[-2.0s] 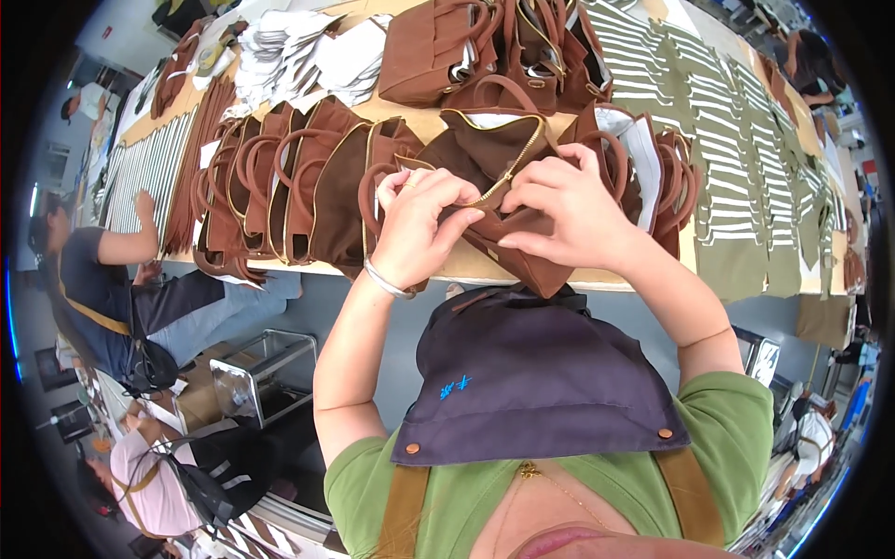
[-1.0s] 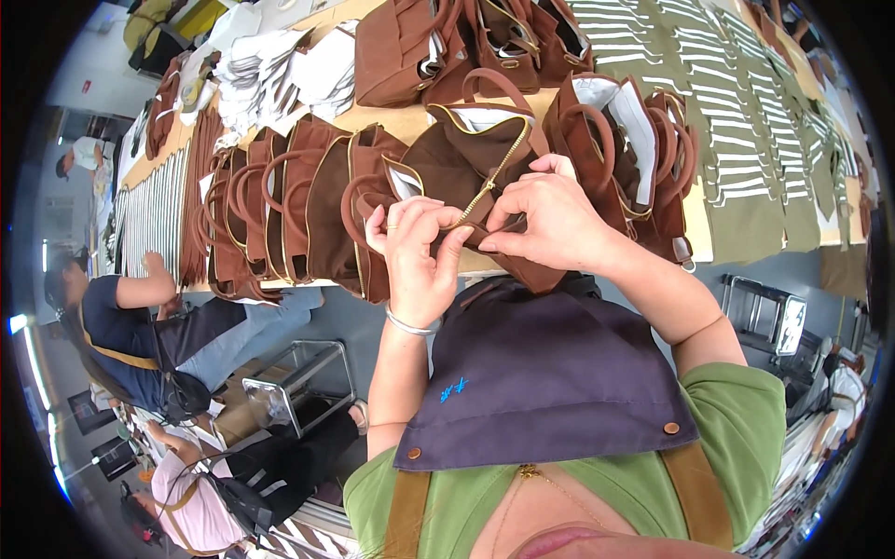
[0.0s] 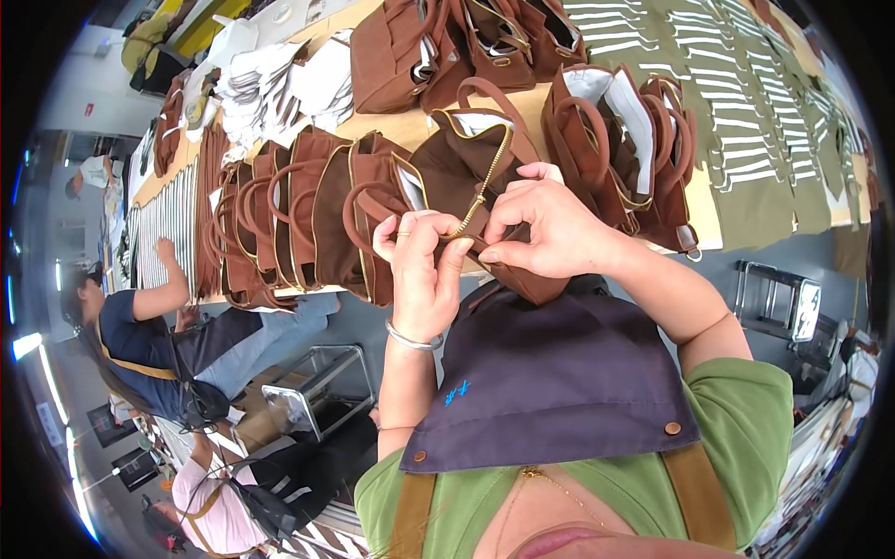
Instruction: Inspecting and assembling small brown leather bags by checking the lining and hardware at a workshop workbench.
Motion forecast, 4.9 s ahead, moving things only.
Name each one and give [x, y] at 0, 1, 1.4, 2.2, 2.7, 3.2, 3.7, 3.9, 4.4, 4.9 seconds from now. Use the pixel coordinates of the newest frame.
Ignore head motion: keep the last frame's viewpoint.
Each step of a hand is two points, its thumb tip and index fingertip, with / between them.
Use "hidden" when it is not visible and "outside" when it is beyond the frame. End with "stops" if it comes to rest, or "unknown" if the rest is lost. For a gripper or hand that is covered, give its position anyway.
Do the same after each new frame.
brown leather handbag: [473, 189] [474, 189] [472, 186] [505, 228] [509, 237] [500, 223] [499, 229] stops
left hand: [467, 240]/[461, 231] [470, 241]/[463, 234] [471, 237]/[462, 228] [476, 235]/[474, 219] [491, 240]/[502, 236] [483, 227]/[478, 214] [474, 231]/[471, 220] [476, 231]/[477, 225] [474, 228]/[469, 215] [471, 222]/[464, 219]
right hand: [490, 263]/[501, 250] [486, 261]/[498, 253] [492, 270]/[498, 241] [530, 211]/[521, 203] [516, 198]/[518, 195] [538, 187]/[528, 193] [515, 208]/[513, 201] [519, 206]/[518, 202] [523, 200]/[515, 200] [519, 195]/[512, 195]

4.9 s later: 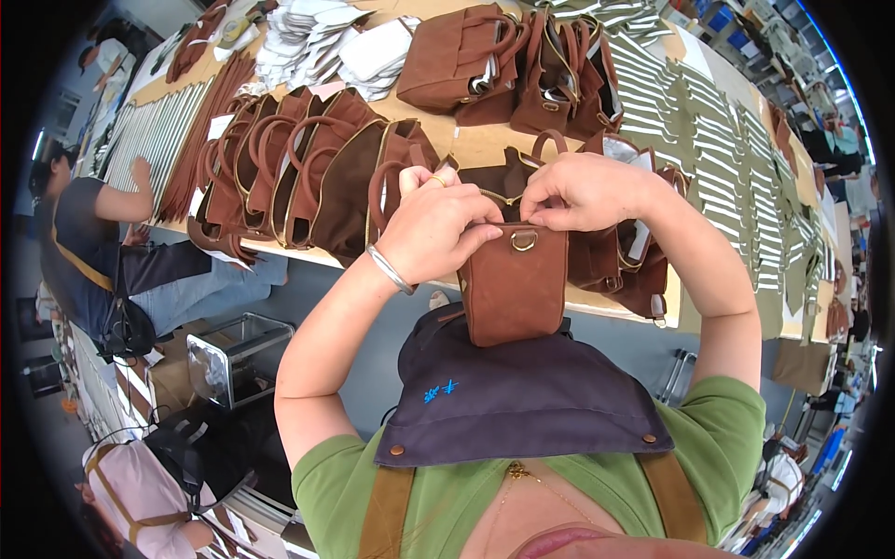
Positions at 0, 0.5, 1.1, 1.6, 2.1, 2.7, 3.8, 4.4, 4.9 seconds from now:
brown leather handbag: [510, 245] [511, 244] [510, 245] [516, 244] [518, 237] [517, 200] [487, 200] [488, 207] [486, 239]
left hand: [493, 232]/[487, 228] [487, 232]/[484, 232] [495, 244]/[494, 241] [498, 244]/[499, 236] [500, 237]/[498, 233] [480, 257]/[476, 253] [451, 272]/[459, 280] [460, 282]/[467, 298] [406, 298]/[413, 308]
right hand: [543, 223]/[534, 221] [545, 228]/[536, 224] [536, 234]/[530, 234] [542, 234]/[539, 231] [554, 229]/[549, 227] [507, 266]/[517, 264] [469, 271]/[464, 251] [484, 272]/[480, 268] [564, 172]/[561, 163]

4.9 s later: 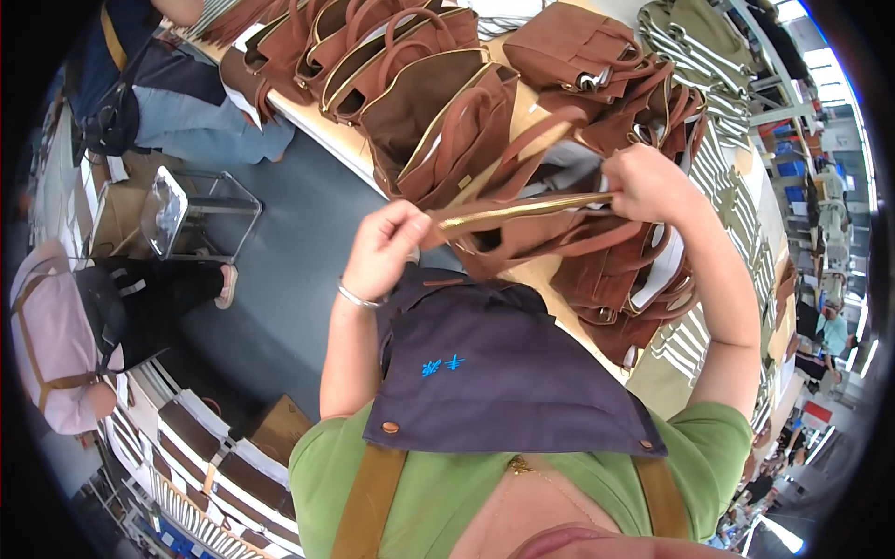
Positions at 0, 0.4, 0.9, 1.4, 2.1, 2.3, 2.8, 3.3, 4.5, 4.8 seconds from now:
brown leather handbag: [529, 210] [530, 222] [547, 224] [533, 214] [526, 211] [520, 161] [534, 164] stops
brown leather handbag: [615, 273] [615, 273] [615, 273] [615, 273] [615, 273] [615, 273] [615, 273] [640, 246] [619, 234] [601, 226]
left hand: [424, 220]/[423, 235] [409, 223]/[409, 237] [494, 184]/[502, 158] [606, 212]/[603, 212] [403, 215]/[407, 214] [406, 219]/[415, 218] [526, 301]/[546, 283] [602, 272]/[626, 262] [575, 269]/[604, 248] [576, 265]/[576, 263]
right hand: [623, 197]/[625, 188] [630, 214]/[633, 206] [623, 225]/[628, 209] [610, 225]/[616, 197] [601, 217]/[600, 201] [595, 145]/[597, 137] [709, 252]/[717, 239] [621, 312]/[634, 296] [664, 327]/[675, 311] [632, 286]/[636, 271]

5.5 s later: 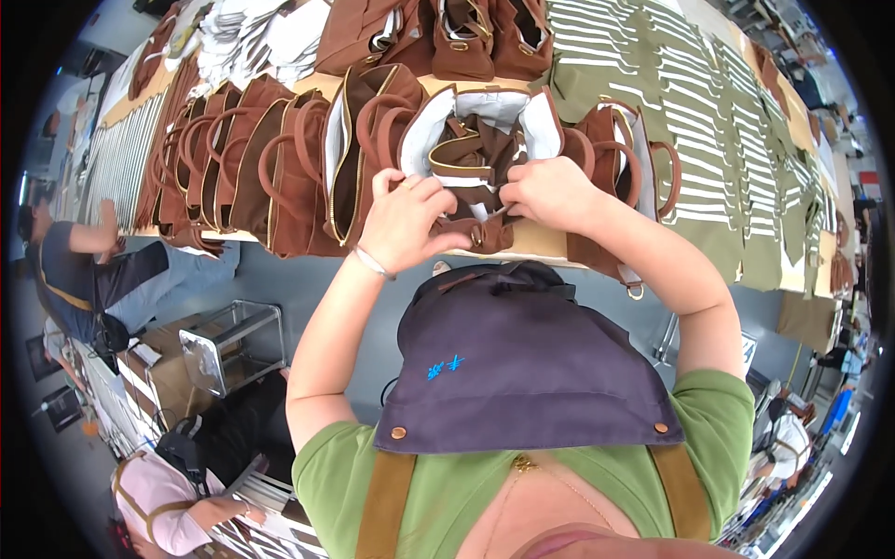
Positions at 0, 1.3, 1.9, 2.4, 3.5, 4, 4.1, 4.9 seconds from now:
brown leather handbag: [481, 165] [481, 161] [476, 161] [490, 164] [478, 163] [477, 162] [478, 162] [479, 212]
left hand: [454, 219]/[443, 205] [444, 185]/[451, 178] [491, 230]/[484, 219] [517, 256]/[515, 252] [463, 191]/[460, 189] [479, 206]/[481, 186] [502, 246]/[503, 231] [512, 231]/[497, 224]
right hand: [516, 212]/[519, 198] [513, 195]/[510, 177] [495, 202]/[503, 194] [474, 168]/[478, 159] [514, 178]/[502, 169] [530, 207]/[516, 196] [540, 221]/[514, 207] [504, 189]/[500, 188]

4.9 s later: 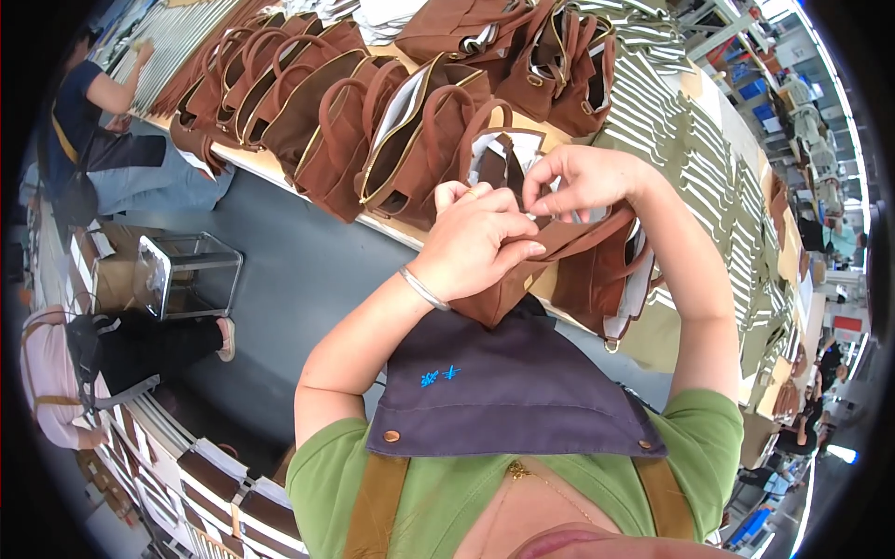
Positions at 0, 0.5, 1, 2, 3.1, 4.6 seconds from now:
left hand: [536, 249]/[525, 239] [520, 246]/[514, 233] [516, 249]/[510, 237] [514, 257]/[510, 253] [514, 252]/[506, 247] [520, 249]/[512, 239]
right hand: [539, 212]/[533, 211] [542, 224]/[536, 213] [542, 231]/[533, 222] [544, 237]/[529, 227] [549, 239]/[530, 231] [554, 244]/[548, 234]

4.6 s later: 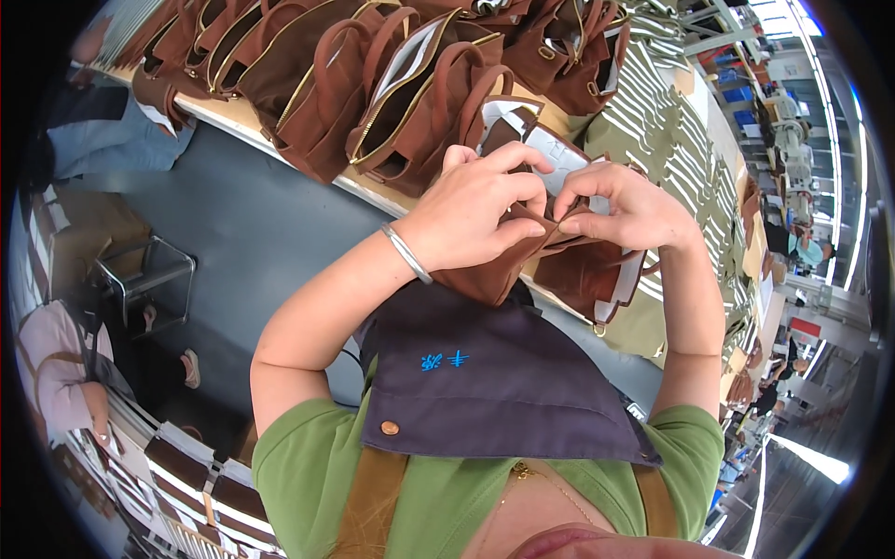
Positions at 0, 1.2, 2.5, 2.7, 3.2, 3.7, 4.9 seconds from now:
left hand: [533, 229]/[526, 218] [531, 229]/[528, 211] [514, 217]/[515, 207] [515, 211]/[517, 190] [536, 201]/[527, 189] [542, 202]/[531, 196] [545, 202]/[531, 192]
right hand: [568, 227]/[561, 216] [559, 233]/[558, 218] [552, 226]/[543, 180] [560, 211]/[547, 174] [556, 190]/[551, 176] [564, 189]/[555, 178] [565, 199]/[558, 186]

